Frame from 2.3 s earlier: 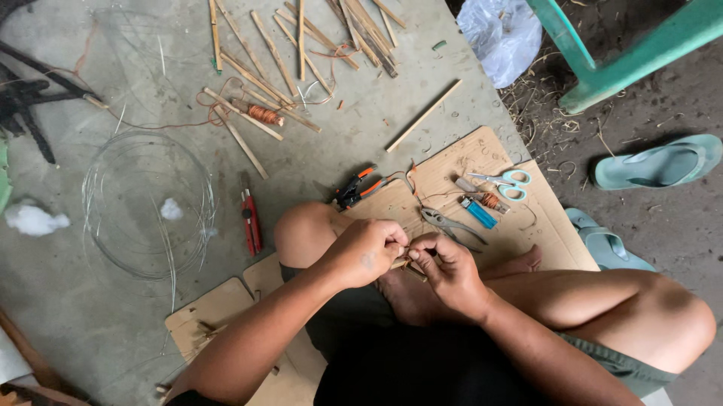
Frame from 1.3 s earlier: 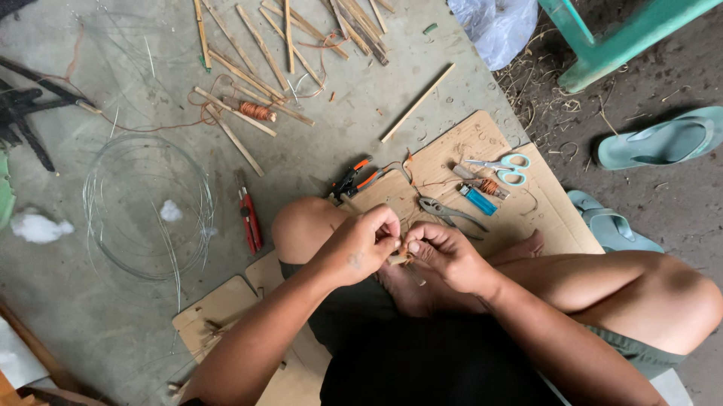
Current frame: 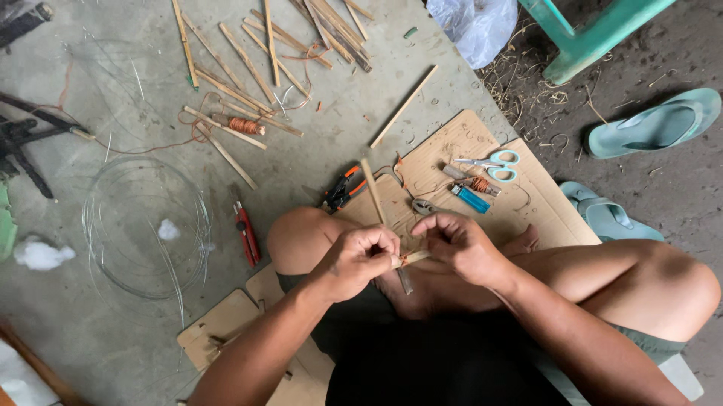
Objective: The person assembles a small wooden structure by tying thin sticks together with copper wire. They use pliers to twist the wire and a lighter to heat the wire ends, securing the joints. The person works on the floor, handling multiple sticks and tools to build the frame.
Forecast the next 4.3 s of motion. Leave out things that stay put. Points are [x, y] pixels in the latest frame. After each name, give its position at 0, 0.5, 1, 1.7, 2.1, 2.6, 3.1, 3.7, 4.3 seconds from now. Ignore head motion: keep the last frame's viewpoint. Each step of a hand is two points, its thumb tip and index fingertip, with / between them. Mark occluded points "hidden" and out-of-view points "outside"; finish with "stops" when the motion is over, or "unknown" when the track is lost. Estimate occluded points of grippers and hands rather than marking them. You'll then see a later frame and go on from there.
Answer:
crossed wooden sticks tied with copper wire: [399, 259] [421, 260] [415, 251] [424, 265] [427, 260] [428, 259] [430, 259] [427, 257] [410, 254]
left hand: [398, 258]/[389, 261] [418, 257]/[415, 262] [409, 239]/[408, 243] [423, 251]/[419, 258] [424, 250]/[417, 256] [422, 251]/[416, 256] [423, 250]/[417, 257] [413, 253]/[428, 232] [403, 245]/[408, 231]
right hand: [426, 244]/[418, 234] [442, 205]/[442, 213] [435, 187]/[439, 199] [440, 238]/[425, 228] [439, 248]/[424, 245] [432, 257]/[425, 241] [431, 250]/[425, 239] [437, 281]/[423, 270] [424, 238]/[423, 232]

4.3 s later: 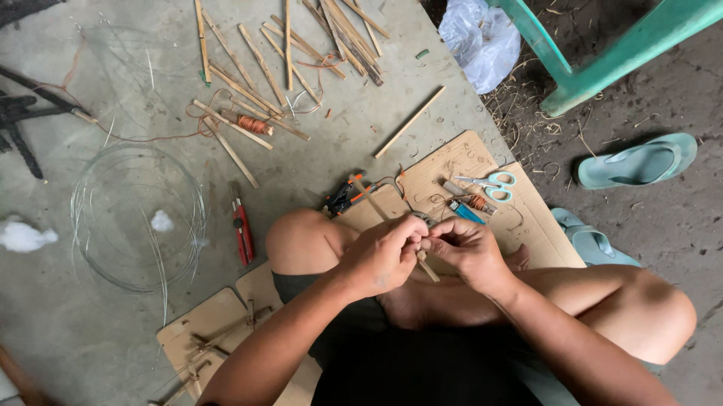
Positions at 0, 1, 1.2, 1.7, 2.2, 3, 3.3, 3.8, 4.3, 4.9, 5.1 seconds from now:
crossed wooden sticks tied with copper wire: [418, 255] [423, 253] [419, 249] [420, 245] [426, 253] [420, 252] [410, 279] [419, 259] [407, 182] [384, 161] [372, 153]
left hand: [413, 246]/[420, 231] [413, 223]/[411, 248] [425, 234]/[419, 248] [429, 252]/[417, 245] [423, 244]/[412, 250] [392, 232]/[391, 238] [397, 248]/[394, 255] [410, 233]/[405, 242] [418, 224]/[402, 164] [404, 157]/[389, 129] [381, 141]/[358, 107]
right hand: [432, 241]/[430, 236] [429, 243]/[425, 249] [427, 243]/[424, 247] [428, 239]/[428, 248] [430, 243]/[429, 244] [444, 258]/[441, 258] [447, 285]/[434, 283] [445, 271]/[433, 269] [423, 218]/[416, 218] [428, 203]/[425, 195] [441, 187]/[438, 182]

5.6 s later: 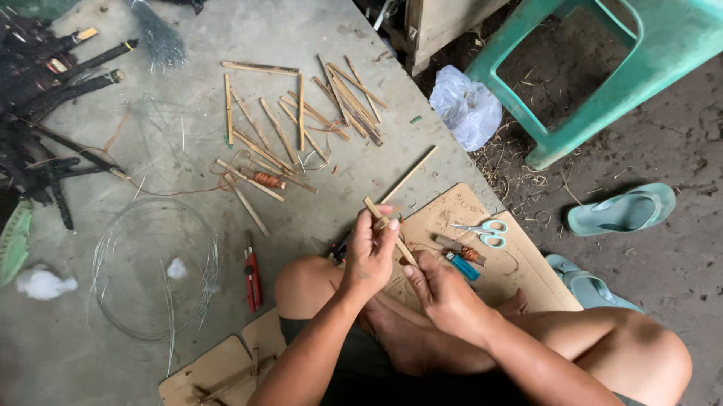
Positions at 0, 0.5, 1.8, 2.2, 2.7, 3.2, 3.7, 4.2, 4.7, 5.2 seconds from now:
crossed wooden sticks tied with copper wire: [385, 227] [384, 226] [394, 232] [395, 232] [379, 240] [373, 221] [397, 203] [402, 213] stops
light blue scissors: [485, 231] [485, 231] [485, 231] [485, 231] [485, 231] [484, 229] [476, 237] [453, 256] [443, 252] [439, 250]
left hand: [396, 224]/[392, 211] [388, 222]/[391, 208] [395, 251]/[403, 238] [396, 249]/[404, 241] [387, 259]/[403, 230] [380, 232]/[377, 219] [393, 217]/[392, 193] [404, 229]/[408, 206] [403, 228]/[411, 205] [397, 225]/[416, 202]
right hand: [407, 269]/[409, 264] [396, 270]/[403, 265] [429, 263]/[417, 268] [430, 264]/[417, 269] [453, 246]/[443, 250] [499, 238]/[487, 219] [463, 247]/[454, 225] [435, 271]/[407, 240] [426, 270]/[410, 242] [427, 270]/[410, 243]

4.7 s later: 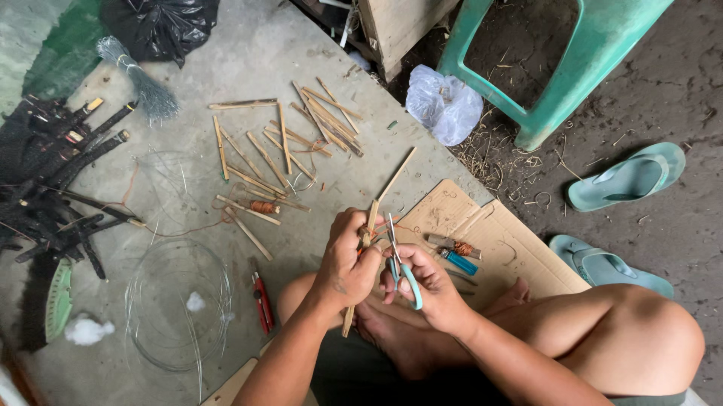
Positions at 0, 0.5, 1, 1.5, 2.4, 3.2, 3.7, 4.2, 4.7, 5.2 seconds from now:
crossed wooden sticks tied with copper wire: [368, 235] [365, 230] [366, 231] [366, 232] [362, 233] [362, 251] [363, 258] [377, 255] stops
light blue scissors: [399, 265] [398, 264] [400, 263] [400, 265] [413, 261] [469, 224] stops
blue lighter: [458, 261] [458, 261] [458, 261] [458, 261] [458, 261] [458, 261] [436, 271] [397, 277] [392, 275] [385, 276]
left hand: [371, 244]/[376, 221] [364, 242]/[378, 219] [364, 241]/[375, 221] [365, 242]/[374, 223] [363, 243]/[375, 220] [369, 258]/[366, 237] [367, 267]/[360, 240] [376, 265]/[382, 225] [377, 264]/[385, 216] [377, 263]/[384, 214]
right hand: [400, 283]/[386, 256] [399, 283]/[386, 257] [401, 282]/[386, 258] [401, 283]/[386, 259] [407, 277]/[400, 251] [469, 253]/[477, 254] [456, 274]/[454, 254] [434, 236]/[419, 247] [435, 236]/[414, 249] [429, 236]/[412, 252]

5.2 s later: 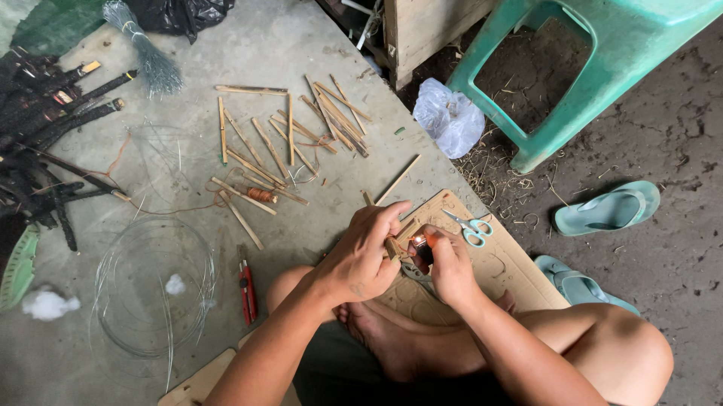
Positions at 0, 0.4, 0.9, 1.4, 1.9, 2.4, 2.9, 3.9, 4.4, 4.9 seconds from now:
crossed wooden sticks tied with copper wire: [393, 241] [394, 242] [396, 240] [395, 240] [395, 240] [394, 239] [394, 240] [400, 258] [350, 212] [343, 226]
blue lighter: [423, 248] [424, 249] [422, 257] [421, 254] [421, 255] [420, 254] [419, 254] [456, 251] [421, 290] [422, 308]
left hand: [388, 252]/[403, 203] [388, 252]/[403, 202] [386, 248]/[395, 196] [388, 248]/[397, 196] [387, 248]/[397, 196] [386, 248]/[397, 196] [387, 248]/[396, 196] [405, 287]/[419, 209] [358, 223]/[375, 183] [350, 244]/[368, 196]
right hand: [434, 233]/[416, 248] [435, 232]/[416, 247] [433, 239]/[413, 257] [432, 237]/[413, 255] [432, 238]/[412, 254] [431, 235]/[412, 253] [428, 236]/[410, 250] [475, 227]/[450, 239] [426, 301]/[426, 290] [455, 254]/[438, 254]

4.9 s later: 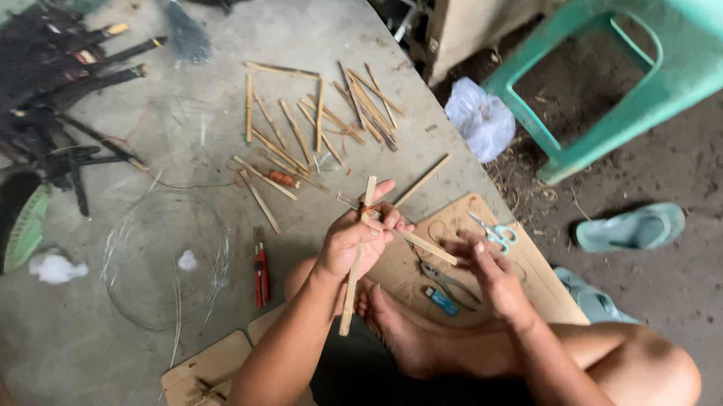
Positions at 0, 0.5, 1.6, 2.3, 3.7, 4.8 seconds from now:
crossed wooden sticks tied with copper wire: [366, 215] [392, 219] [328, 221] [304, 227] [355, 227] [297, 218]
long thin wooden stick: [421, 182] [421, 182] [421, 182] [421, 186] [393, 175] [431, 185]
left hand: [373, 235]/[393, 187] [404, 247]/[422, 217] [348, 253]/[355, 225] [300, 218]/[307, 212] [369, 259]/[381, 230] [315, 213]/[315, 206]
right hand: [471, 251]/[453, 249] [448, 249]/[451, 259] [471, 206]/[459, 209] [446, 198]/[448, 203] [405, 247]/[399, 253] [435, 176]/[437, 176]

